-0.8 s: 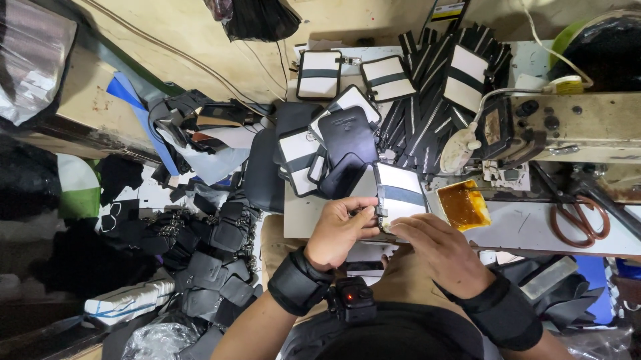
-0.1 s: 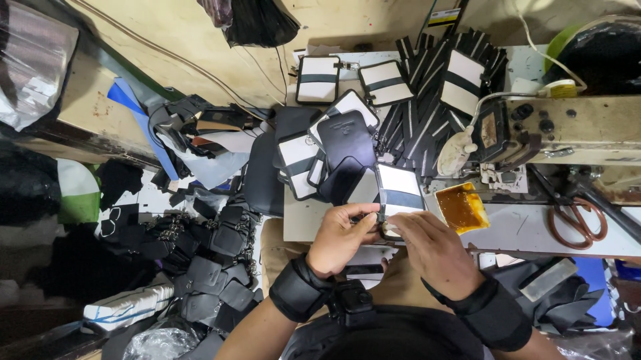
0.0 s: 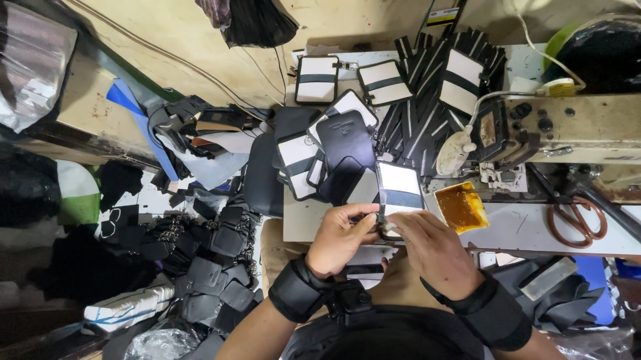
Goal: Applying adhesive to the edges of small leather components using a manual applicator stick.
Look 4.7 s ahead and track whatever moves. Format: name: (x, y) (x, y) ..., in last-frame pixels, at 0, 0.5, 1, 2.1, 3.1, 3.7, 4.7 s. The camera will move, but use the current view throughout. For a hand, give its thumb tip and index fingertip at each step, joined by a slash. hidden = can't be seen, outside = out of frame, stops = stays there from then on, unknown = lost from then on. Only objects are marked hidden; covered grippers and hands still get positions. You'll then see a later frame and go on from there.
white leather card holder panel with black edging and dark strap: (401, 200) (404, 201) (395, 201) (387, 201) (385, 211) (392, 214) (396, 219)
pale glue applicator stick: (392, 227) (394, 219) (418, 223) (382, 229) (458, 211) (473, 225) (391, 193)
left hand: (376, 217)/(383, 207) (376, 218)/(383, 208) (366, 211)/(371, 202) (365, 212)/(368, 205) (355, 217)/(358, 199) (367, 218)/(373, 199) (380, 223)/(385, 200)
right hand: (401, 233)/(389, 217) (404, 228)/(396, 214) (430, 230)/(420, 215) (395, 229)/(387, 220) (462, 211)/(461, 205) (479, 223)/(475, 210) (400, 193)/(396, 183)

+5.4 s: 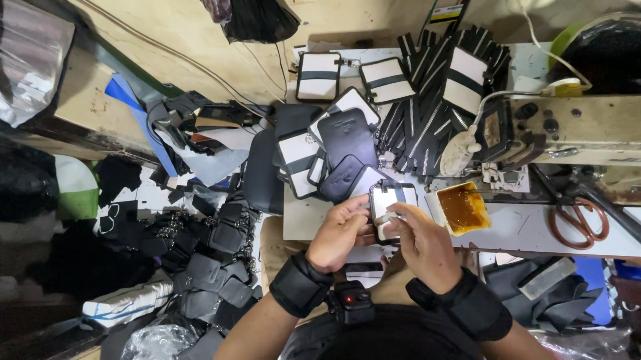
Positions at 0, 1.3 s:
left hand: (367, 219)/(375, 195) (357, 219)/(362, 205)
right hand: (397, 220)/(389, 212) (390, 228)/(378, 221)

